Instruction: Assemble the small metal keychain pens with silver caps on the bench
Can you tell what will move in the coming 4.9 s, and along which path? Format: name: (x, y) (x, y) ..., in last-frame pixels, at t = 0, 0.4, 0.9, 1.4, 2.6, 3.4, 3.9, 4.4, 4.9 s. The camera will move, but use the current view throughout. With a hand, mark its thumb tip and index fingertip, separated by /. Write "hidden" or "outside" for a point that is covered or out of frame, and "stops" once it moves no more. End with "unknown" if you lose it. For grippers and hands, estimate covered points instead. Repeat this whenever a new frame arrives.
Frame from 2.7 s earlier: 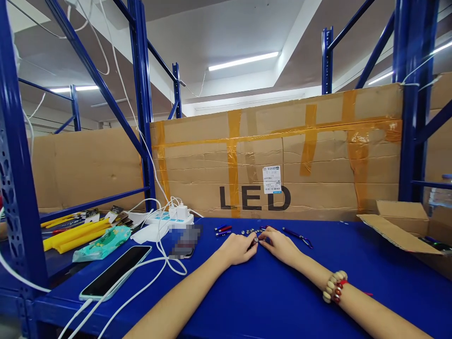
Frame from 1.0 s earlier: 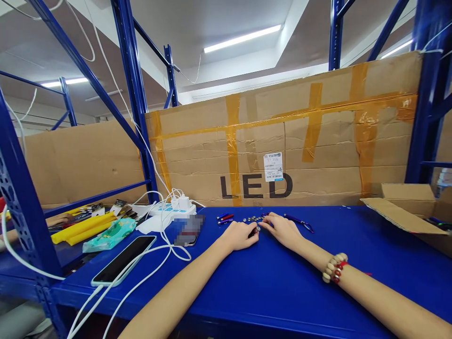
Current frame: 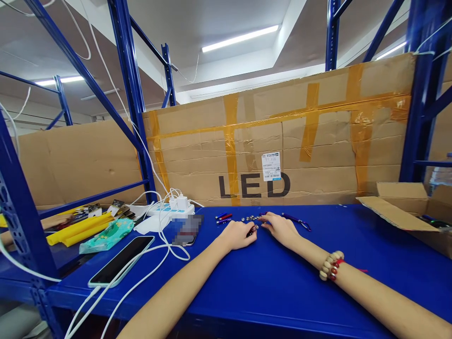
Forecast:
red metal pen barrel with silver end: (251, 232) (252, 231) (252, 232) (252, 231) (246, 228) (248, 230) (249, 236) (248, 227) (254, 218)
small silver button piece: hidden hidden hidden hidden (253, 217) (252, 228) (252, 233) (251, 224) (258, 217)
left hand: (254, 232)/(252, 231) (254, 232)/(253, 230) (254, 232)/(253, 230) (255, 230)/(251, 232) (248, 227)/(243, 236) (251, 229)/(245, 238) (253, 232)/(247, 241) (251, 227)/(253, 235) (257, 222)/(258, 225)
right hand: (264, 223)/(258, 220) (264, 225)/(259, 224) (263, 226)/(262, 226) (261, 227)/(262, 225) (255, 217)/(254, 219) (252, 228)/(254, 231) (251, 233)/(255, 238) (250, 223)/(251, 230) (259, 218)/(259, 223)

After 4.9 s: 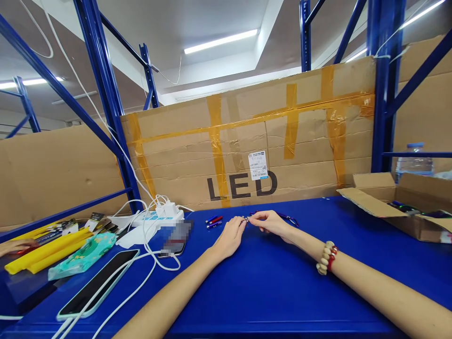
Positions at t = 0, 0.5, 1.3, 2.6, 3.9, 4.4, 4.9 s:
red metal pen barrel with silver end: (244, 219) (245, 223) (241, 223) (243, 227) (236, 222) (234, 220) hidden
left hand: (246, 224)/(249, 227) (247, 226)/(252, 229) (246, 224)/(251, 224) (247, 227)/(251, 234) (241, 218)/(237, 231) (238, 215)/(239, 226) unknown
right hand: (248, 219)/(249, 224) (249, 224)/(252, 228) (246, 219)/(251, 227) (250, 224)/(253, 226) (261, 224)/(259, 221) (255, 228)/(247, 230) (249, 224)/(248, 227)

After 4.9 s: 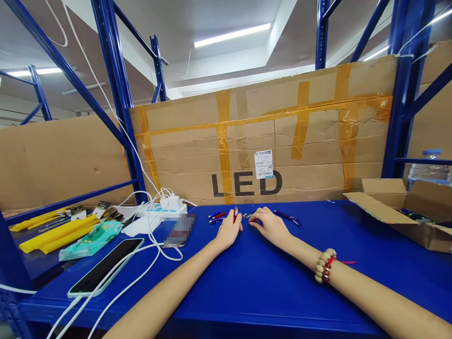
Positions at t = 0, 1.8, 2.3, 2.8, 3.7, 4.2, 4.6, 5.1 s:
red metal pen barrel with silver end: hidden (235, 216) (234, 216) (234, 217) (241, 217) stops
red metal pen end section: hidden hidden (251, 226) (252, 226) (255, 226) (256, 214) stops
right hand: (252, 221)/(250, 224) (248, 223)/(246, 222) (251, 226)/(244, 222) (247, 228)/(243, 227) (249, 226)/(249, 234) (253, 212)/(250, 214) stops

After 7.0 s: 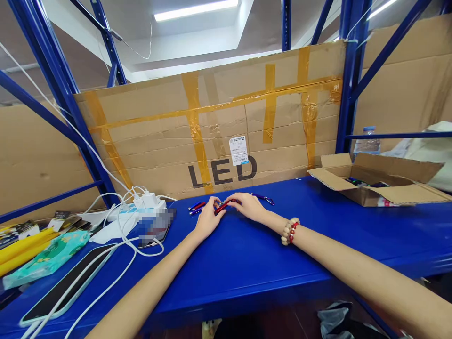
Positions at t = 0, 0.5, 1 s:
red metal pen barrel with silver end: (220, 209) (249, 195) (254, 196)
red metal pen end section: (227, 203) (256, 191) hidden
left hand: (224, 210)/(221, 203) (214, 209)/(213, 201) (213, 211)/(211, 207)
right hand: (229, 201)/(226, 202) (256, 191)/(256, 191) (260, 198)/(259, 197)

